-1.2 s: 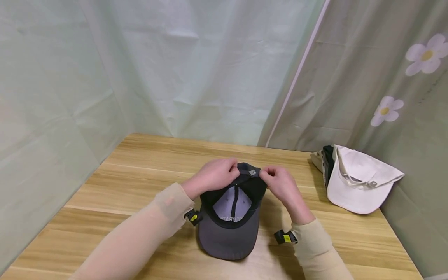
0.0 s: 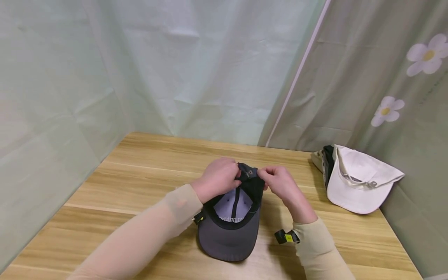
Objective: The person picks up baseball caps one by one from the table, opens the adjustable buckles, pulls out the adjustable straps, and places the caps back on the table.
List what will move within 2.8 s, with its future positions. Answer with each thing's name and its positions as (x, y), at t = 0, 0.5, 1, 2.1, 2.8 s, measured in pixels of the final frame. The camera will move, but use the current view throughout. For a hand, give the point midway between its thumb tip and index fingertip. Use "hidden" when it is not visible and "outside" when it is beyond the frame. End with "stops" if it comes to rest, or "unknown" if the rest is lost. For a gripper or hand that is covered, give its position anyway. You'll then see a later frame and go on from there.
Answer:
left hand: (228, 183) (231, 171) stops

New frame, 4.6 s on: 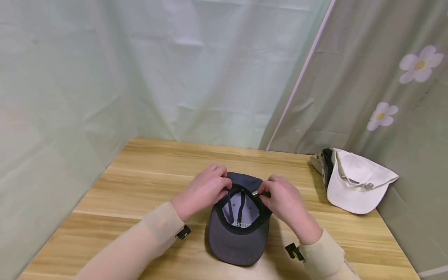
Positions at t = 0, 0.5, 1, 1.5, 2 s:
left hand: (220, 190) (217, 189) (206, 196) (204, 212) unknown
right hand: (255, 197) (257, 196) (264, 214) (258, 228) unknown

